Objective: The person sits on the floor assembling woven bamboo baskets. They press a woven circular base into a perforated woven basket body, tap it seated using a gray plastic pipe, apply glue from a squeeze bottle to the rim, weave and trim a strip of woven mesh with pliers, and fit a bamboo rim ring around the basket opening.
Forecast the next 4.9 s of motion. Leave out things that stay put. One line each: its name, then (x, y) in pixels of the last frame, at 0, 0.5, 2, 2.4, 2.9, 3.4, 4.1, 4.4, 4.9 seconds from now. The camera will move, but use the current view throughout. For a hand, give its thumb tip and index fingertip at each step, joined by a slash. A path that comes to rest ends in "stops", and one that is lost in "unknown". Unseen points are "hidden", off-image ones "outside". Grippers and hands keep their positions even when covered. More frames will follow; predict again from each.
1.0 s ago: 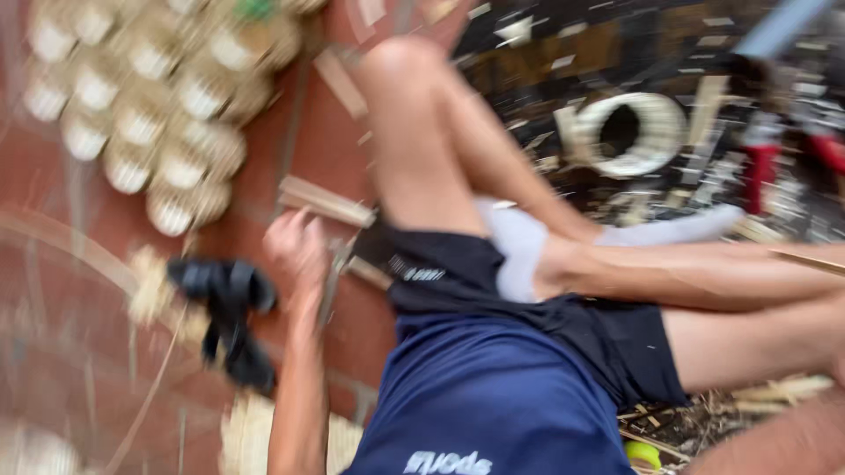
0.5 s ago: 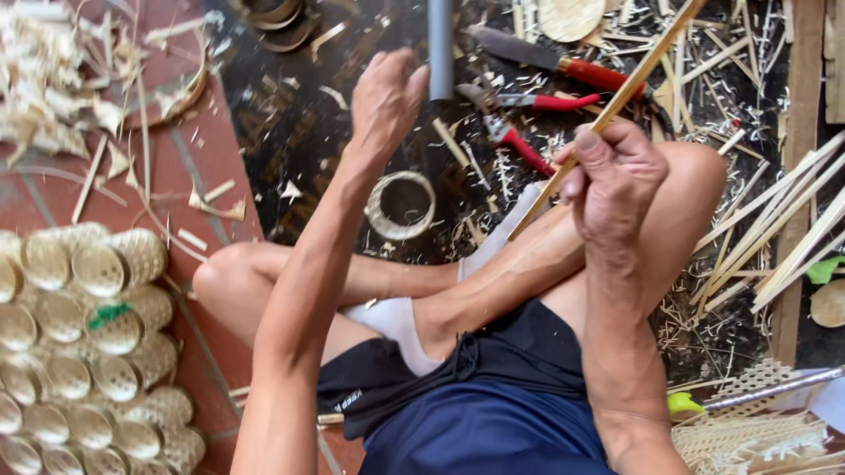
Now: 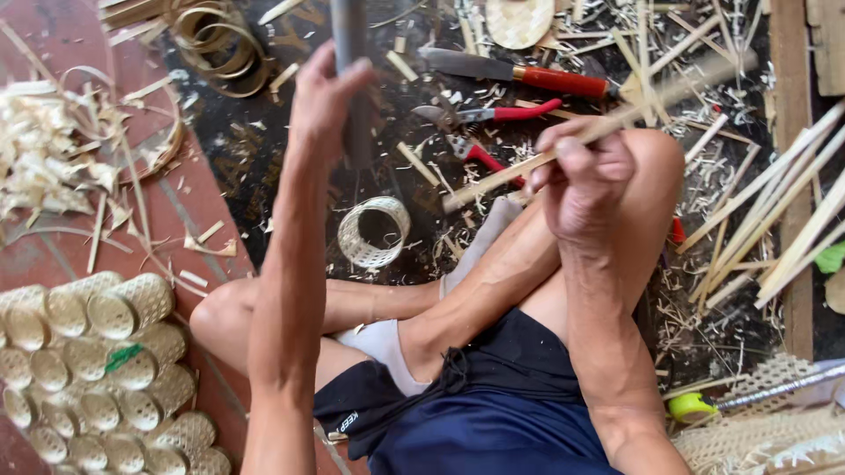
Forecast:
gray plastic pipe: (353, 73) (384, 186) (417, 271) (524, 423) (468, 305) (420, 313) (355, 297) (409, 289) (454, 258)
thin bamboo strip: (601, 128) (572, 231) (486, 315) (484, 391) (463, 313) (410, 329) (412, 85) stops
thin bamboo strip: hidden hidden hidden hidden hidden hidden hidden (775, 188) (584, 281)
left hand: (368, 68)/(365, 56) (369, 256)/(409, 231) (381, 331)/(425, 301) (454, 417)/(478, 380) (427, 359)/(433, 314) (394, 330)/(435, 320) (340, 305)/(372, 283) (398, 300)/(423, 283) (432, 304)/(457, 258)
right hand: (571, 141)/(567, 130) (522, 246)/(523, 236) (518, 380)/(494, 348) (469, 402)/(476, 379) (446, 353)/(455, 287) (422, 358)/(410, 294) (712, 125)/(706, 141) (756, 188)/(748, 206) (620, 283)/(614, 269)

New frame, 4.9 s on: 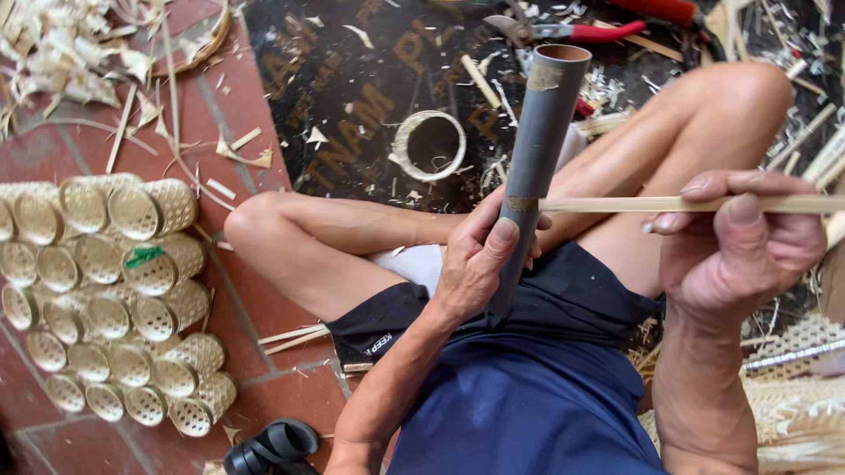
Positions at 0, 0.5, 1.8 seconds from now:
gray plastic pipe: (532, 178) (498, 156) (459, 155)
thin bamboo strip: (689, 205) (656, 216) (526, 183)
left hand: (506, 224)/(527, 185) (466, 187)/(509, 206) (429, 166)/(456, 128)
right hand: (740, 202)/(727, 192) (626, 204)/(629, 196) (525, 177)/(514, 169)

